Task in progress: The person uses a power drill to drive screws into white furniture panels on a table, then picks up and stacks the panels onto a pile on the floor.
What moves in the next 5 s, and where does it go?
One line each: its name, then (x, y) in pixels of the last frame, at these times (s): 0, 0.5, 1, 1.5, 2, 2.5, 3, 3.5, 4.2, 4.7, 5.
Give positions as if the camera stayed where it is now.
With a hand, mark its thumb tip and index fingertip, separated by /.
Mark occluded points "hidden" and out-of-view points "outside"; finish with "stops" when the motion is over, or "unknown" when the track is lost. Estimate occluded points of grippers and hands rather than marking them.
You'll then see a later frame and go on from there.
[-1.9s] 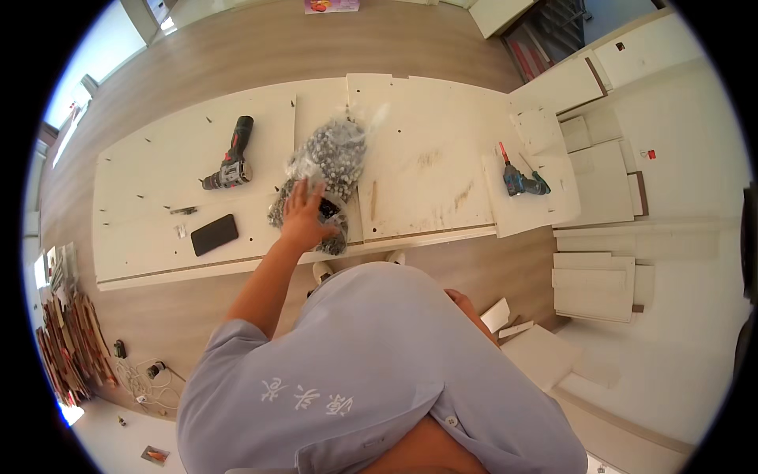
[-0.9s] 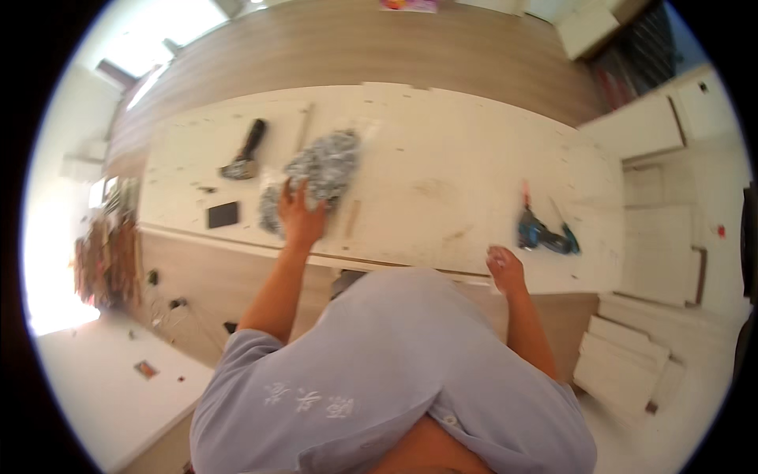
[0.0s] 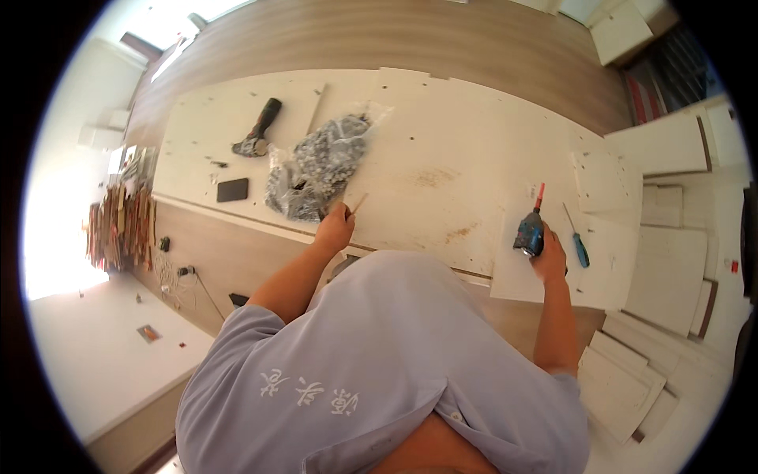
blue cordless drill with red bit: (531, 232) (461, 232) (410, 254) (376, 310) (384, 335) (388, 335) (390, 329) (385, 337) (389, 318) (385, 305) (384, 278)
wooden pencil: (358, 205) (246, 199) (263, 184) hidden hidden hidden hidden hidden hidden hidden hidden
handful of black connector screws: hidden hidden hidden hidden hidden hidden hidden hidden (350, 117) (348, 122) (338, 161)
left hand: (352, 219)/(346, 214) (248, 211)/(248, 208) (267, 197)/(261, 187) (368, 127)/(371, 116) (357, 149)/(363, 146) (364, 154)/(371, 148) (359, 131)/(358, 124) (372, 136)/(372, 132) (349, 107)/(358, 111) (349, 107)/(354, 113) (346, 140)/(347, 152)
right hand: (536, 251)/(544, 222) (446, 248)/(454, 233) (397, 269)/(413, 252) (361, 318)/(375, 306) (365, 337)/(382, 328) (369, 337)/(386, 328) (371, 331)/(386, 323) (366, 337)/(382, 330) (370, 322)/(388, 312) (368, 313)/(386, 300) (370, 292)/(390, 269)

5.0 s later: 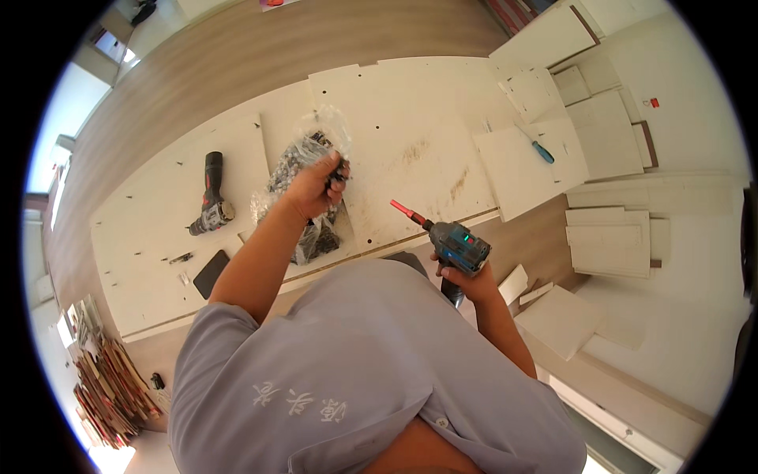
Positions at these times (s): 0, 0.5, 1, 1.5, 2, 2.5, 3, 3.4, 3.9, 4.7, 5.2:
blue cordless drill with red bit: (458, 248) (463, 204) (475, 188) (468, 184) (473, 188) (438, 130) (390, 102) (388, 102) (453, 159) (465, 172) (431, 92)
handful of black connector screws: (335, 177) (364, 206) (380, 208) (387, 209) (409, 206) (385, 212) (384, 209) (378, 208) (365, 204) (404, 191) (379, 203)
left hand: (335, 153)/(340, 165) (361, 187)/(364, 194) (380, 191)/(376, 195) (390, 200)/(390, 199) (407, 187)/(412, 199) (382, 201)/(384, 199) (386, 202)/(386, 197) (371, 197)/(376, 192) (352, 190)/(359, 193) (394, 175)/(409, 184) (374, 186)/(382, 195)
right hand: (443, 270)/(444, 242) (459, 232)/(450, 207) (476, 216)/(464, 192) (474, 209)/(458, 192) (484, 209)/(463, 200) (440, 150)/(432, 144) (406, 120)/(409, 117) (406, 120)/(404, 117) (465, 182)/(446, 175) (476, 191)/(454, 190) (427, 110)/(423, 108)

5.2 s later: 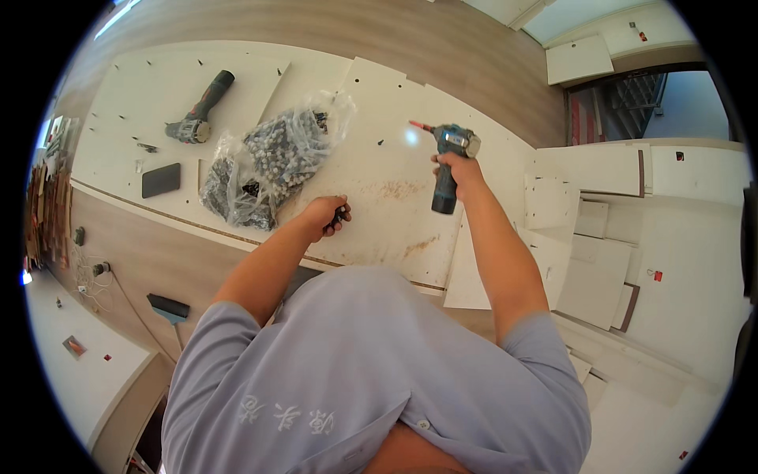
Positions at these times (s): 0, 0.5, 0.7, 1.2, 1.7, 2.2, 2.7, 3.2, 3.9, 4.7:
blue cordless drill with red bit: (455, 143) (428, 66) (425, 63) (439, 66) (430, 225) (412, 267) (439, 298) (452, 312) (460, 305) (527, 300)
handful of black connector screws: (339, 216) (342, 217) (341, 219) (341, 214) (350, 219) (347, 242) (258, 256) (248, 270) (288, 256) (367, 230)
left hand: (345, 197)/(346, 210) (346, 200)/(348, 214) (346, 201)/(347, 214) (349, 203)/(347, 210) (358, 227)/(353, 225) (346, 254)/(348, 243) (269, 243)/(274, 238) (255, 253)/(261, 257) (299, 241)/(304, 242) (370, 210)/(375, 216)
right hand: (439, 158)/(437, 154) (428, 92)/(429, 89) (425, 86)/(426, 85) (438, 95)/(438, 91) (426, 255)/(416, 236) (404, 297)/(399, 274) (417, 312)/(420, 298) (429, 317)/(434, 310) (441, 316)/(442, 307) (515, 310)/(515, 295)

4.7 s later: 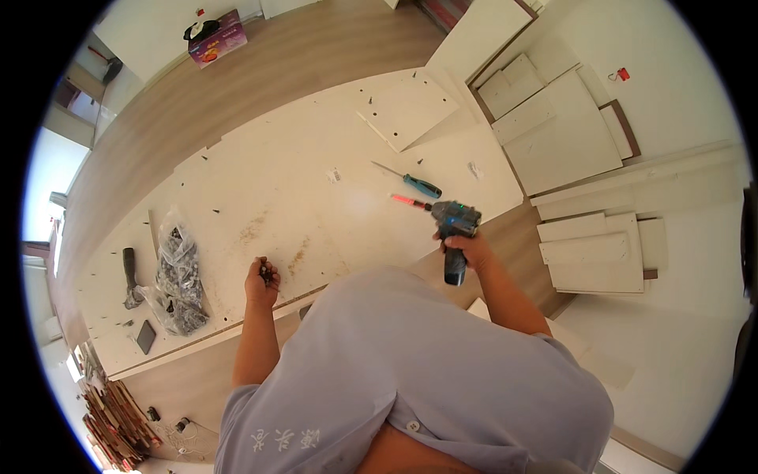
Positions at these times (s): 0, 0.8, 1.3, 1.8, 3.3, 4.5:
blue cordless drill with red bit: (456, 220) (521, 170) (463, 213) (502, 182) (429, 217) (458, 159)
teal-handled screwdriver: (417, 184) (413, 184) (324, 203) (277, 245) stops
white panel with label sticker: (409, 204) (406, 207) (366, 217) (353, 217) stops
handful of black connector screws: (267, 274) (311, 261) (281, 266) (255, 270) (311, 266) (300, 260)
left hand: (257, 257)/(264, 259) (320, 260)/(309, 244) (249, 271)/(234, 263) (259, 264)/(261, 266) (310, 248)/(313, 249) (296, 247)/(303, 245)
right hand: (447, 242)/(440, 225) (511, 184)/(507, 169) (457, 231)/(450, 211) (493, 197)/(493, 192) (438, 243)/(421, 218) (469, 183)/(467, 180)

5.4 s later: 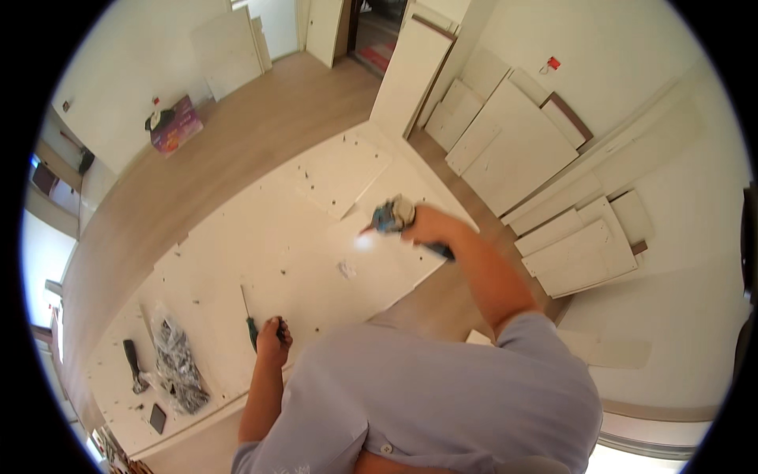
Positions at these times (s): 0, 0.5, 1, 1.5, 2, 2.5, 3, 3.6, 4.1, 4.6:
blue cordless drill with red bit: (394, 216) (370, 287) (417, 257) (448, 247) (448, 245) (443, 242) (443, 246) (373, 366) (405, 313) (464, 231)
handful of black connector screws: (282, 331) (303, 310) (292, 313) (281, 325) (283, 325) (283, 320) (279, 342) (313, 365) (336, 332) (355, 291)
left hand: (274, 317)/(279, 318) (300, 294)/(306, 298) (284, 297)/(294, 295) (274, 311)/(281, 311) (276, 310)/(283, 312) (274, 306)/(282, 310) (272, 331)/(278, 332) (304, 354)/(309, 351) (331, 320)/(340, 325) (354, 285)/(354, 282)
right hand: (403, 242)/(402, 234) (378, 313)/(366, 300) (415, 282)/(411, 274) (452, 267)/(454, 262) (457, 264)/(459, 260) (451, 264)/(455, 262) (446, 275)/(448, 269) (381, 390)/(371, 378) (410, 339)/(399, 325) (463, 253)/(457, 245)

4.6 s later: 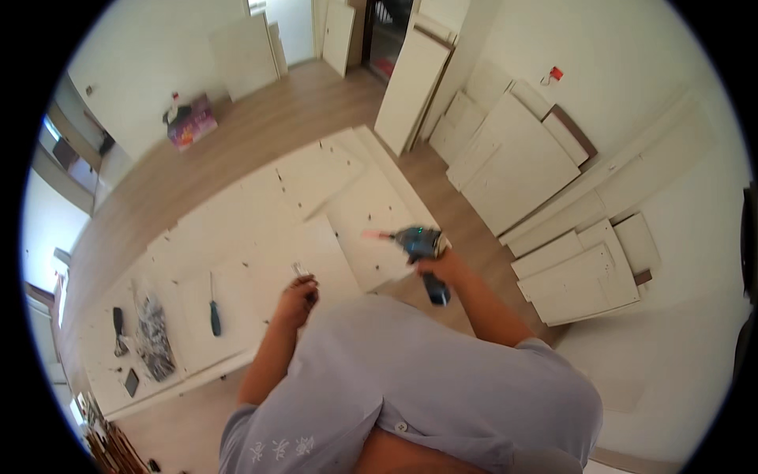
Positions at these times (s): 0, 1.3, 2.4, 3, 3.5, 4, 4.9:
blue cordless drill with red bit: (420, 243) (395, 182) (402, 241) (367, 237) (362, 238) (354, 242) (354, 242)
handful of black connector screws: (310, 292) (293, 303) (307, 295) (281, 345) (221, 361) (147, 292) hidden
left hand: (309, 285)/(311, 283) (284, 287)/(292, 295) (304, 281)/(308, 290) (271, 330)/(275, 332) (211, 351)/(208, 342) (137, 288)/(144, 286) (235, 316)/(225, 308)
right hand: (417, 266)/(413, 256) (416, 200)/(417, 197) (408, 265)/(401, 250) (390, 243)/(375, 223) (382, 240)/(378, 225) (355, 325)/(354, 312) (314, 341)/(313, 330)

